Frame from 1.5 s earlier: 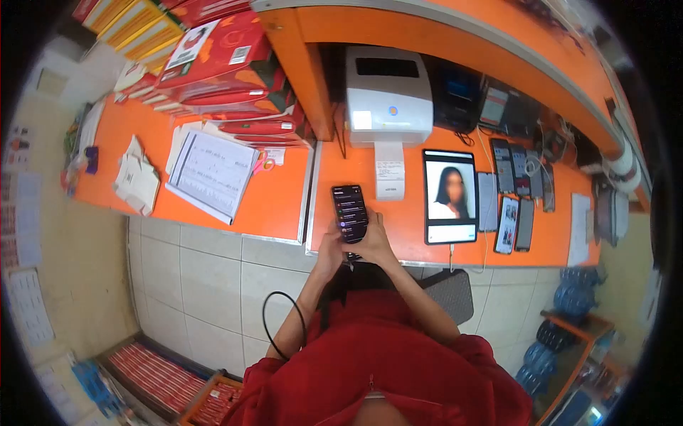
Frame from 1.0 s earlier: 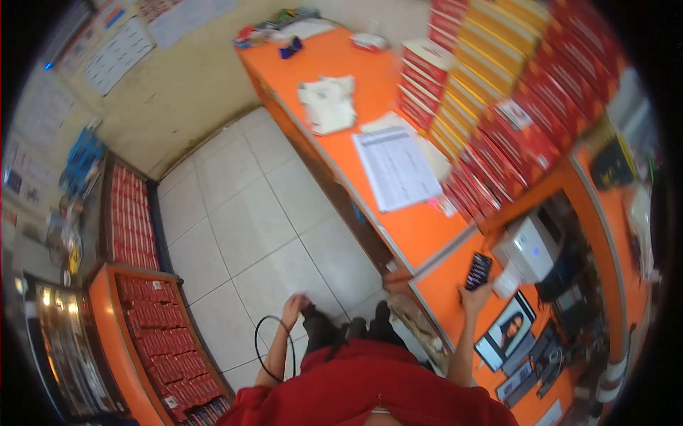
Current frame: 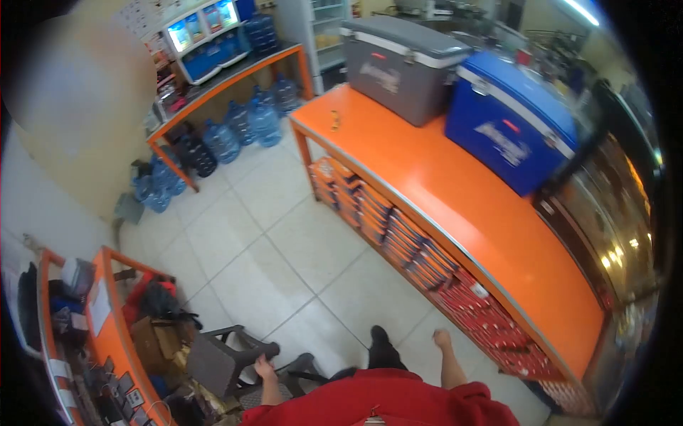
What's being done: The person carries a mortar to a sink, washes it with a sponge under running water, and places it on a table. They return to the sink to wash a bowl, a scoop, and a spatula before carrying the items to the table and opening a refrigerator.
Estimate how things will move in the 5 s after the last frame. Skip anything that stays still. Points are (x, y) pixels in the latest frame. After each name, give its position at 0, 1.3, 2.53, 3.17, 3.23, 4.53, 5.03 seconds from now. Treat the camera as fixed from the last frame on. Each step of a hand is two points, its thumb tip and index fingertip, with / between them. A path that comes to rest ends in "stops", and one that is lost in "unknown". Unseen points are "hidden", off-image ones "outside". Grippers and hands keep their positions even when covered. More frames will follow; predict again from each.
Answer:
left hand: (259, 351)/(266, 352) (234, 136)/(233, 140) (374, 50)/(373, 51) (462, 48)/(463, 49) (465, 51)/(465, 53) (527, 72)/(524, 73) (542, 76)/(543, 79)
right hand: (434, 330)/(434, 332) (336, 97)/(340, 95) (427, 55)/(427, 57) (469, 70)/(472, 73) (480, 63)/(483, 66) (566, 87)/(567, 88) (568, 99)/(568, 102)

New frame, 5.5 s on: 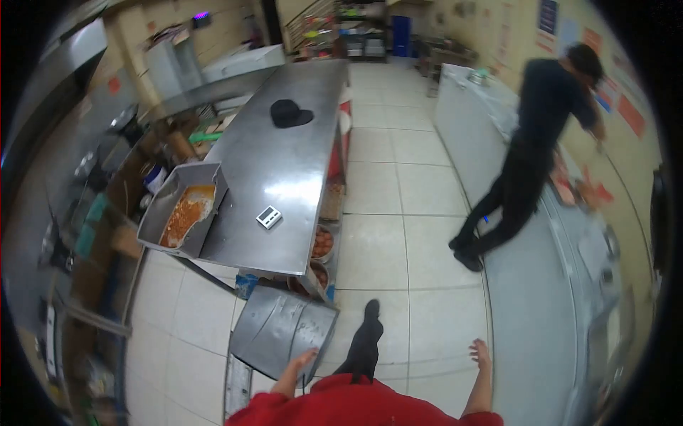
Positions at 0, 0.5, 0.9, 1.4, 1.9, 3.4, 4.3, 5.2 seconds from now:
left hand: (319, 347)/(320, 347) (363, 220)/(363, 225) (369, 131)/(371, 131) (378, 103)/(380, 106) (385, 75)/(386, 75) (434, 38)/(434, 38) (443, 42)/(444, 43) (440, 52)/(441, 53)
right hand: (471, 341)/(469, 342) (446, 232)/(444, 238) (440, 140)/(442, 138) (419, 106)/(419, 111) (422, 85)/(423, 87) (433, 37)/(434, 37) (444, 37)/(446, 38) (447, 37)/(449, 38)

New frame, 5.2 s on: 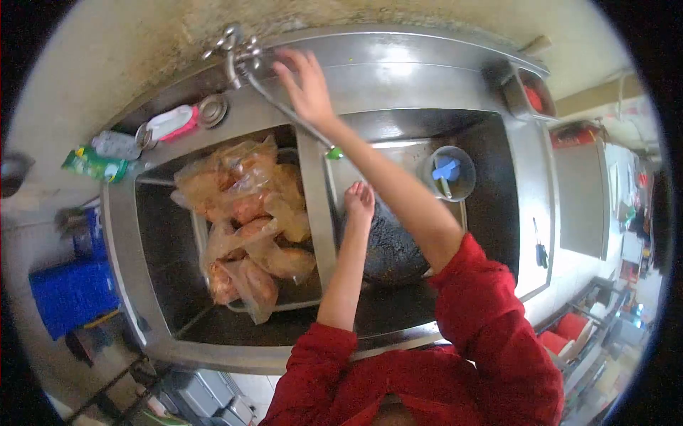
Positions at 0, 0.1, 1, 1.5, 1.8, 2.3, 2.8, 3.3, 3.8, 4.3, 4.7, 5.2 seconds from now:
round black stone mortar: (393, 243) (393, 243) (393, 243) (393, 243) (393, 243) (393, 243) (393, 243) (393, 243) (393, 243) (393, 243) (389, 229) (390, 231)
black stone pestle: hidden hidden (371, 213) (382, 207) (385, 232) (352, 178) stops
yellow sponge: hidden hidden hidden (527, 81) (457, 193) (441, 193) (497, 140) (545, 86) (398, 188) (397, 85) stops
red scouring pad: (534, 98) (534, 98) (524, 85) (499, 140) (471, 188) (456, 185) (502, 148) (546, 109) (439, 194) (437, 198) (392, 201) (399, 207)
left hand: (349, 181)/(356, 177) (350, 178)/(358, 169) (377, 223)/(354, 219) (389, 223)/(373, 213) (397, 240)/(374, 237) (367, 183)/(352, 183) (353, 184)/(335, 179) (354, 193)/(342, 189) (404, 176)/(388, 169) (419, 168)/(398, 156) (360, 251)/(343, 255) (347, 257)/(344, 262)
right hand: (286, 70)/(289, 57) (348, 112)/(347, 110) (516, 86)/(522, 76) (526, 72)/(523, 66) (468, 186)/(463, 169) (448, 183)/(448, 168) (514, 90)/(513, 82) (554, 81)/(535, 79) (443, 186)/(432, 185) (443, 200)/(433, 191) (384, 212)/(392, 198) (397, 220)/(390, 205)

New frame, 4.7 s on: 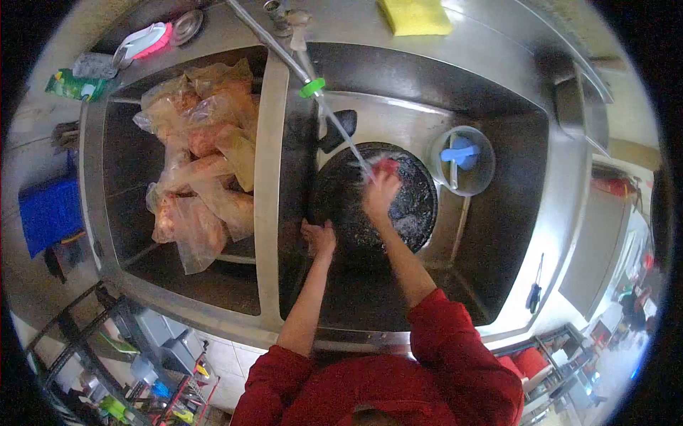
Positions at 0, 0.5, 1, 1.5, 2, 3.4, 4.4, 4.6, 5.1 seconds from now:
red scouring pad: (384, 170) (389, 179) (397, 195) (371, 239) (359, 240) (414, 179) (385, 228) (386, 147) (420, 191)
left hand: (328, 218)/(309, 217) (313, 221)/(311, 224) (313, 218)/(310, 222) (308, 222)/(315, 223) (307, 219)/(318, 214) (314, 224)/(326, 221) (317, 221)/(310, 228) (322, 219)/(310, 224) (364, 180)/(350, 163)
right hand: (370, 181)/(384, 167) (383, 195)/(378, 175) (394, 206)/(387, 186) (373, 245)/(368, 232) (366, 243)/(361, 228) (416, 196)/(409, 178) (388, 233)/(382, 216) (379, 164)/(383, 144) (416, 208)/(413, 188)

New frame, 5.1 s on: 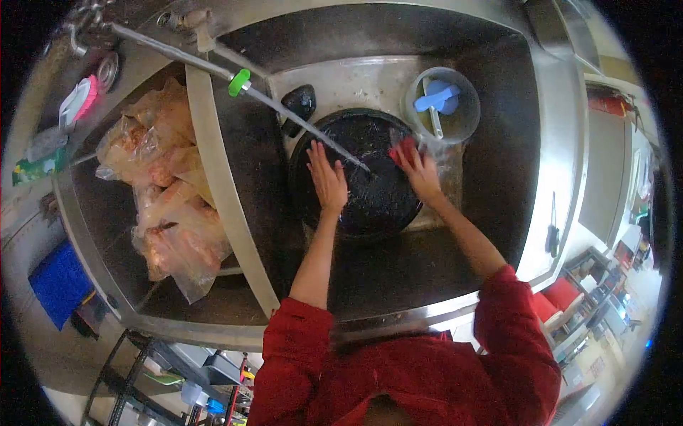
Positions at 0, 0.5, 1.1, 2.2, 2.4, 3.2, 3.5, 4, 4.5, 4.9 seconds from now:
round black stone mortar: (361, 174) (361, 173) (360, 169) (357, 173) (358, 168) (359, 174) (358, 174) (362, 173) (360, 179) (363, 197)
red scouring pad: (403, 150) (406, 218) (332, 224) (458, 181) stops
left hand: (336, 156)/(317, 142) (359, 157)/(345, 134) (324, 153)/(317, 134) (370, 227)/(379, 212) (323, 184)/(320, 172) (367, 167)/(366, 143) (380, 229)/(385, 222) (363, 127)/(350, 103) (344, 117)/(343, 108) (350, 145)/(348, 130)
right hand: (404, 169)/(394, 149) (402, 218)/(400, 214) (342, 228)/(336, 220) (361, 143)/(355, 119) (330, 204)/(316, 187) (379, 226)/(365, 214) (353, 160)/(347, 137) (369, 125)/(369, 102) (360, 125)/(367, 114) (380, 147)/(376, 129)

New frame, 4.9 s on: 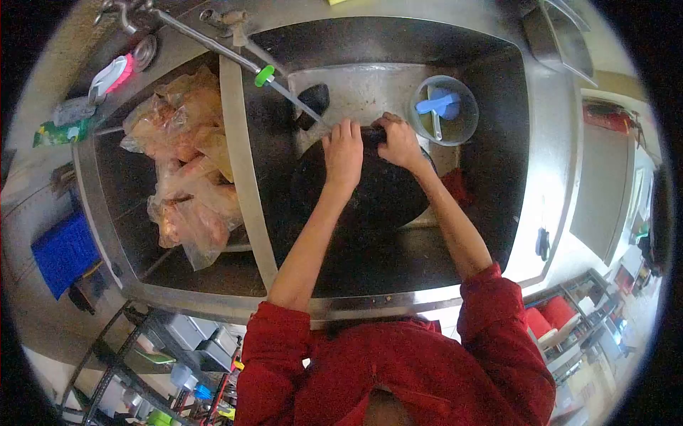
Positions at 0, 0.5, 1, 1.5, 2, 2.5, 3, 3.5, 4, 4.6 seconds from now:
round black stone mortar: (363, 183) (376, 232) (373, 238) (371, 242) (368, 240) (356, 237) (353, 214) (354, 218) (377, 246) (387, 256)
red scouring pad: (456, 185) (456, 185) (452, 182) (314, 216) (441, 196) (445, 196) (450, 195) stops
left hand: (355, 137)/(354, 123) (379, 227)/(376, 192) (376, 281)/(383, 242) (375, 282)/(383, 244) (380, 282)/(383, 241) (380, 245)/(376, 208) (377, 210)/(368, 180) (379, 220)/(367, 179) (391, 276)/(385, 236) (428, 256)/(420, 243)
right hand: (381, 141)/(378, 125) (395, 225)/(387, 198) (448, 184)/(452, 171) (325, 227)/(316, 218) (418, 202)/(419, 193) (307, 91)/(308, 97) (234, 88)/(241, 79) (258, 77)/(264, 68) (415, 211)/(406, 201) (415, 217)/(413, 221)

